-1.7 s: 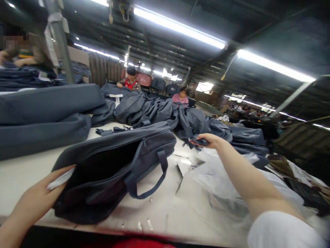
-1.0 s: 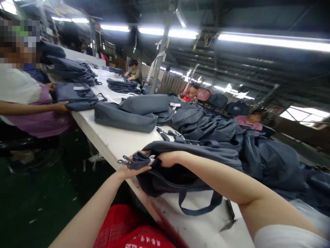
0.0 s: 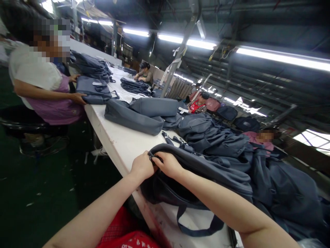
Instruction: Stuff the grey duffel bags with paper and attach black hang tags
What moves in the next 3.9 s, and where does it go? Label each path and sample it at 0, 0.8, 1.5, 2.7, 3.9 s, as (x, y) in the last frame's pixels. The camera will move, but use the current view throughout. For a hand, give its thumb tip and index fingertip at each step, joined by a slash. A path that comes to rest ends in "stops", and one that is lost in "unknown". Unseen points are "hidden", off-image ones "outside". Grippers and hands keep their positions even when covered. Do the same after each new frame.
grey duffel bag: (196, 183) (197, 179) (197, 184) (194, 184) (190, 173)
left hand: (156, 164)/(152, 159) (155, 161)/(153, 154) (147, 159)/(146, 162) (183, 151)/(175, 151) (215, 177)/(213, 179)
right hand: (153, 158)/(152, 159) (164, 156)/(162, 158) (152, 157)/(148, 156) (181, 177)/(181, 165) (230, 175)/(230, 168)

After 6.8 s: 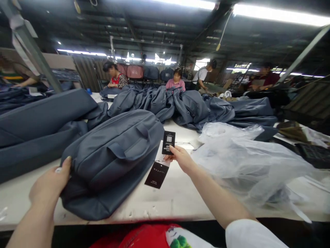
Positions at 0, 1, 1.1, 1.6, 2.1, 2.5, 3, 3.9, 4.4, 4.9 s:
grey duffel bag: (113, 162) (119, 152) (119, 152) (119, 152) (119, 152) (119, 152) (119, 152) (119, 152) (118, 169) (126, 164)
bunch of black hang tags: (161, 162) (148, 176) (147, 174) (140, 195) (140, 189) (133, 204) (121, 187) outside (103, 198) (112, 215)
left hand: (68, 158)/(63, 174) (142, 170)/(143, 173) (143, 173)/(144, 175) (133, 173)/(134, 175) (125, 170)/(126, 170) (122, 170)/(124, 173) (119, 179)/(121, 185) (78, 202)/(83, 215) (100, 155)/(107, 159) (118, 171)/(122, 174)
right hand: (170, 146)/(167, 154) (158, 162)/(155, 157) (157, 164)/(152, 159) (141, 201)/(138, 177) (137, 192)/(138, 193) (132, 200)/(129, 204) (122, 183)/(126, 185) (121, 135)/(121, 140) (118, 163)/(126, 178) (122, 171)/(99, 162)

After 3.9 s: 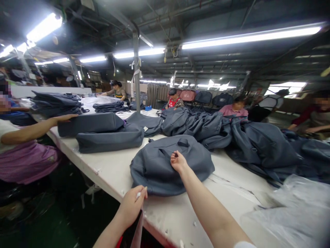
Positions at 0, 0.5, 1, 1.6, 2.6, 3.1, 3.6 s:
grey duffel bag: (171, 164) (176, 178) (184, 177) (182, 182) (181, 178) (180, 178) (178, 176)
bunch of black hang tags: (139, 227) (161, 196) (167, 217) (165, 212) (175, 184) (178, 185) (180, 174)
left hand: (146, 188)/(144, 201) (166, 160)/(168, 166) (176, 180)/(176, 185) (176, 174)/(170, 189) (172, 163)/(174, 164) (168, 166)/(171, 160) (171, 162)/(172, 161)
right hand: (175, 149)/(175, 154) (191, 174)/(190, 190) (191, 182)/(178, 166) (182, 174)/(177, 172) (193, 179)/(184, 165) (186, 188)/(181, 175) (182, 224)/(175, 193)

